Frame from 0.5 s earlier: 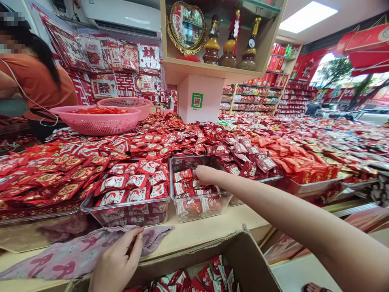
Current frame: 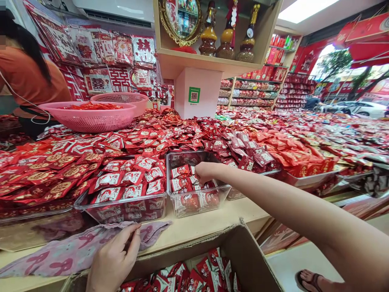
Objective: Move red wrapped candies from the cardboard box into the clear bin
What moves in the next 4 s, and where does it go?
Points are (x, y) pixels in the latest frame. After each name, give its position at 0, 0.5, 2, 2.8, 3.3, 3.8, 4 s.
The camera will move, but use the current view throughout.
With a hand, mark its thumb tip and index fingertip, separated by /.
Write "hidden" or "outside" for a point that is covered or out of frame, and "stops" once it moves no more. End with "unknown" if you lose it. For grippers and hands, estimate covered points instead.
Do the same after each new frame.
right hand: (203, 186)/(201, 181) (208, 185)/(203, 180) (183, 185)/(181, 181) unknown

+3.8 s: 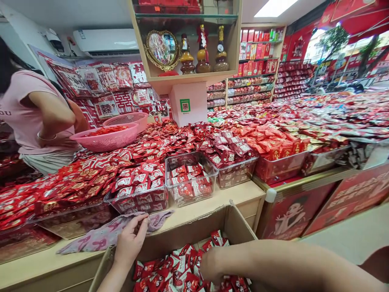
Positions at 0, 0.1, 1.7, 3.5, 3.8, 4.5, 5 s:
red and white wrapped candy: hidden (191, 251) (178, 227) hidden hidden hidden hidden
red and white wrapped candy: hidden hidden hidden hidden hidden (178, 216) (176, 226)
left hand: (147, 220)/(148, 216) (149, 218)/(151, 213) (172, 224)/(177, 221) (148, 222)/(150, 217) (148, 222)/(150, 217) (180, 218)/(183, 213) (173, 226)/(176, 228)

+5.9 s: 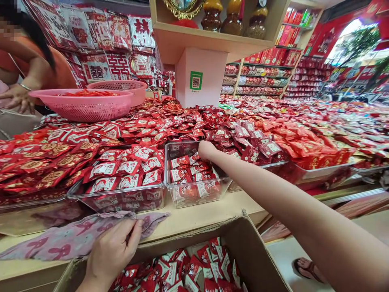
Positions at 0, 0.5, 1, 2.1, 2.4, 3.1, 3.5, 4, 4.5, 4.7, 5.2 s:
right hand: (200, 155)/(200, 150) (199, 157)/(198, 153) (207, 174)/(201, 165) (195, 168)/(192, 161) (198, 159)/(196, 157) (199, 159)/(197, 156) (207, 174)/(201, 166) (208, 175)/(202, 169) (200, 172)/(197, 166) (194, 178)/(191, 171) (193, 239)/(188, 248)

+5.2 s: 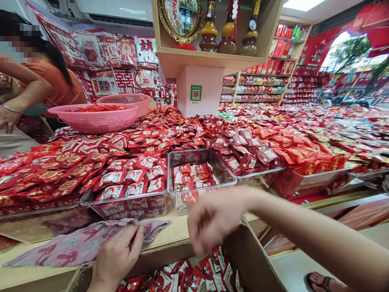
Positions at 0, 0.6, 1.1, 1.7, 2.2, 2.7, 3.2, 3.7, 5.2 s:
red and white wrapped candy: hidden hidden (187, 244) (181, 249) (188, 249) (188, 173) (185, 178) hidden hidden
left hand: (141, 231)/(141, 233) (142, 237)/(141, 232) (181, 230)/(188, 236) (170, 235)/(184, 234) (180, 246)/(176, 228) (144, 225)/(146, 217) stops
right hand: (195, 241)/(190, 250) outside (189, 229)/(193, 235) (192, 264)/(193, 261) (194, 242)/(200, 248) (193, 169)/(194, 169) (192, 184)/(192, 184) (197, 189)/(191, 189) (188, 180)/(191, 177)

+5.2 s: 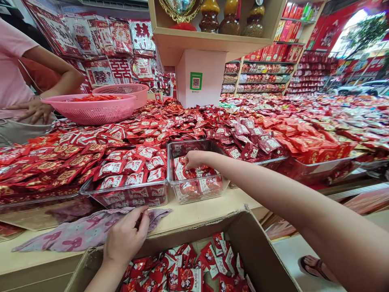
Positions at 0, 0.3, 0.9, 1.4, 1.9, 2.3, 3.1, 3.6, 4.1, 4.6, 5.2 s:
left hand: (146, 214)/(147, 207) (145, 214)/(147, 207) (145, 214)/(148, 207) (145, 214)/(147, 207) (145, 213)/(147, 206) (146, 214)/(147, 207) (145, 214)/(147, 206) (145, 214)/(147, 206) (143, 214)/(144, 207) (145, 217)/(148, 212) (195, 225)/(197, 234)
right hand: (188, 170)/(190, 167) (188, 172)/(185, 168) (199, 173)/(196, 172) (207, 160)/(204, 160) (199, 162)/(195, 158) (199, 157)/(198, 156) (200, 161)/(197, 160) (184, 171)/(181, 169) (185, 234)/(180, 244) outside/(194, 291) (207, 226)/(212, 243)

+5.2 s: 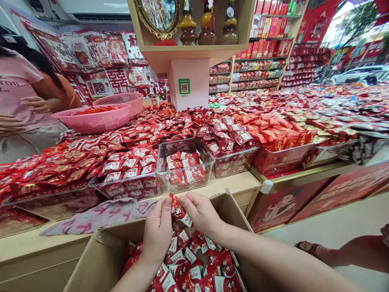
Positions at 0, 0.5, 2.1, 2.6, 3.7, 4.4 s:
red and white wrapped candy: (179, 211) (182, 206) (196, 156) hidden hidden hidden
left hand: (171, 202)/(175, 210) (188, 216)/(186, 203) (195, 165)/(193, 164) (203, 163)/(203, 160) (168, 249)/(174, 248) (185, 241)/(189, 233)
right hand: (178, 201)/(184, 214) (185, 202)/(182, 198) (188, 237)/(187, 236) (193, 239)/(191, 238) unknown

